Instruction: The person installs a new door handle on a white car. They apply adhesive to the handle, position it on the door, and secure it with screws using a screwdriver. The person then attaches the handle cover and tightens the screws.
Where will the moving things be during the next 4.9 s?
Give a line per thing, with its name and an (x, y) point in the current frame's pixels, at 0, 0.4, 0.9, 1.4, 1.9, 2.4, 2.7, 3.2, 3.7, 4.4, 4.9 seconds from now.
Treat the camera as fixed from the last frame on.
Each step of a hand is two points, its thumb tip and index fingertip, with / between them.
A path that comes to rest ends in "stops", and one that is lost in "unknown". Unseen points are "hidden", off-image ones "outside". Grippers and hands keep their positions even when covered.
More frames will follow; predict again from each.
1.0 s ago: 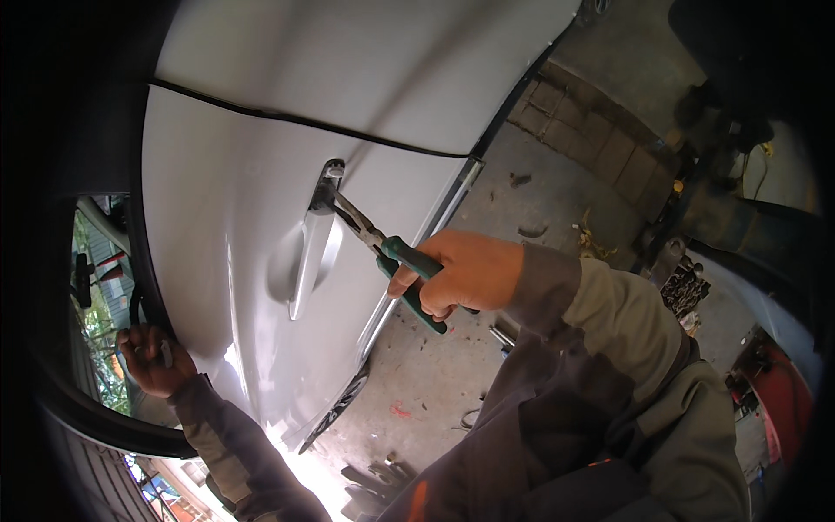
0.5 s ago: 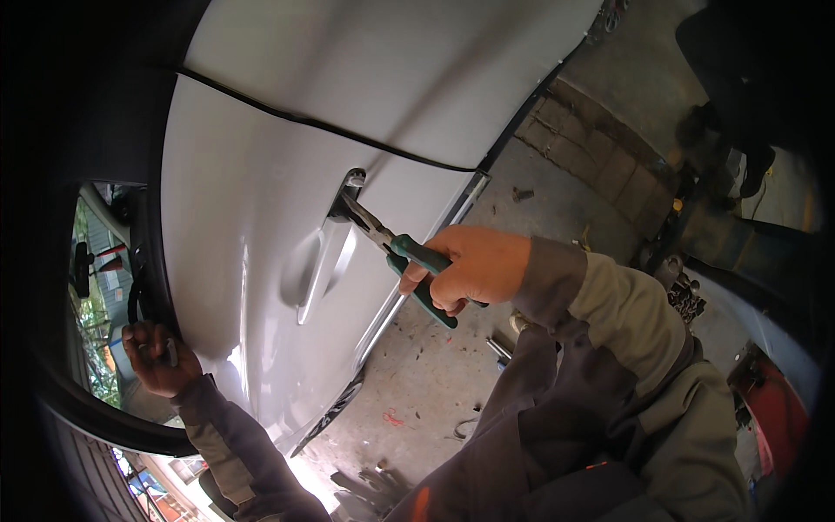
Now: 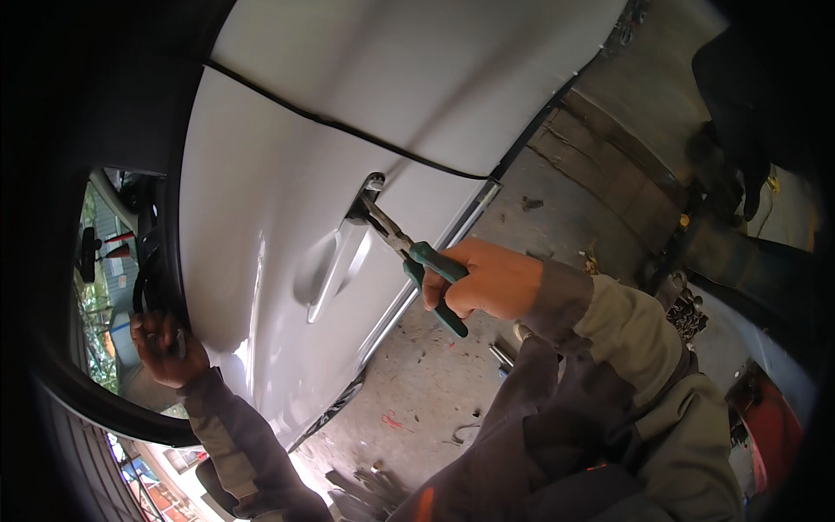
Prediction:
green-handled long-nose pliers: (412, 254) (410, 255) (417, 252) (424, 257) (436, 268) (470, 286) (517, 302) (607, 274) hidden hidden hidden
metal door lock cylinder with long rod: (364, 204) (364, 204) (364, 204) (362, 206) (365, 209) (382, 225) (425, 239) (488, 289) (483, 335) (508, 364) (509, 276)
small silver handle cover cap: (181, 343) (182, 343) (180, 345) (181, 348) (184, 343) (390, 318) (442, 304) hidden hidden (459, 361) (474, 297)
left hand: (134, 334)/(139, 323) (132, 334)/(140, 322) (131, 333)/(139, 326) (133, 338)/(141, 327) (142, 332)/(146, 320) (352, 274)/(397, 266) (411, 252)/(441, 248) (481, 307)/(491, 284) (490, 353)/(487, 328) (446, 332)/(456, 330) (452, 283)/(454, 280)
right hand: (458, 305)/(440, 311) (453, 302)/(462, 306) (472, 300)/(464, 298) (473, 305)/(478, 309) (489, 316)/(489, 316) (526, 333)/(525, 327) (570, 352)/(550, 341) (627, 312)/(621, 296) (567, 280)/(561, 279) (512, 356)/(499, 357) (526, 290)/(504, 265)

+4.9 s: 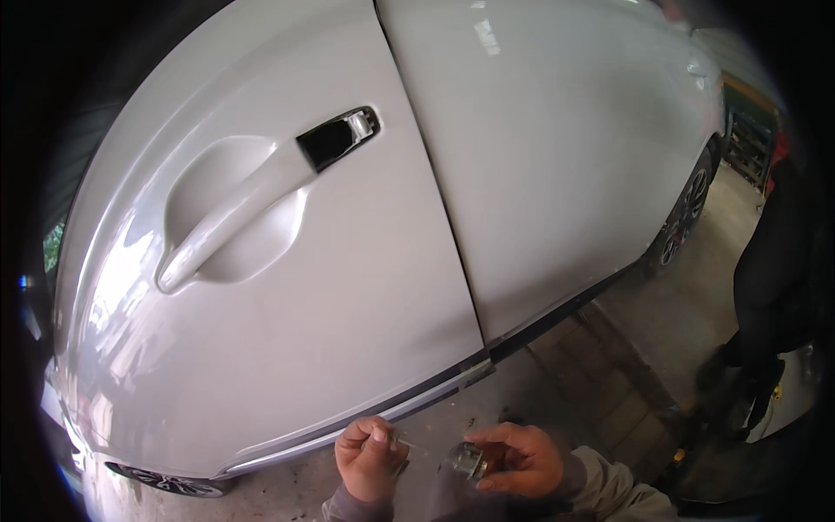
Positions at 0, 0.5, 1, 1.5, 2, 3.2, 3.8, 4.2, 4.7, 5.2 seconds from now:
metal door lock cylinder with long rod: (465, 459) (468, 457) (498, 360) (426, 207) (378, 194) (357, 198) (365, 185) stops
small silver handle cover cap: (399, 466) (387, 444) (372, 412) (309, 439) (317, 428) (315, 416) hidden hidden hidden hidden
left hand: (377, 431)/(383, 430) (368, 409)/(381, 425) (344, 355)/(377, 353) (289, 406)/(296, 399) (299, 397)/(303, 398) (346, 401)/(337, 400) (331, 355)/(304, 331) (330, 195)/(316, 150) (325, 204)/(324, 159) (321, 263)/(302, 220)
right hand: (485, 485)/(465, 440) (478, 483)/(471, 429) (502, 400)/(505, 330) (430, 232)/(434, 152) (367, 192)/(361, 137) (344, 197)/(350, 149) (340, 190)/(348, 140) (354, 183)/(349, 138) (366, 185)/(342, 146) (357, 175)/(341, 141)

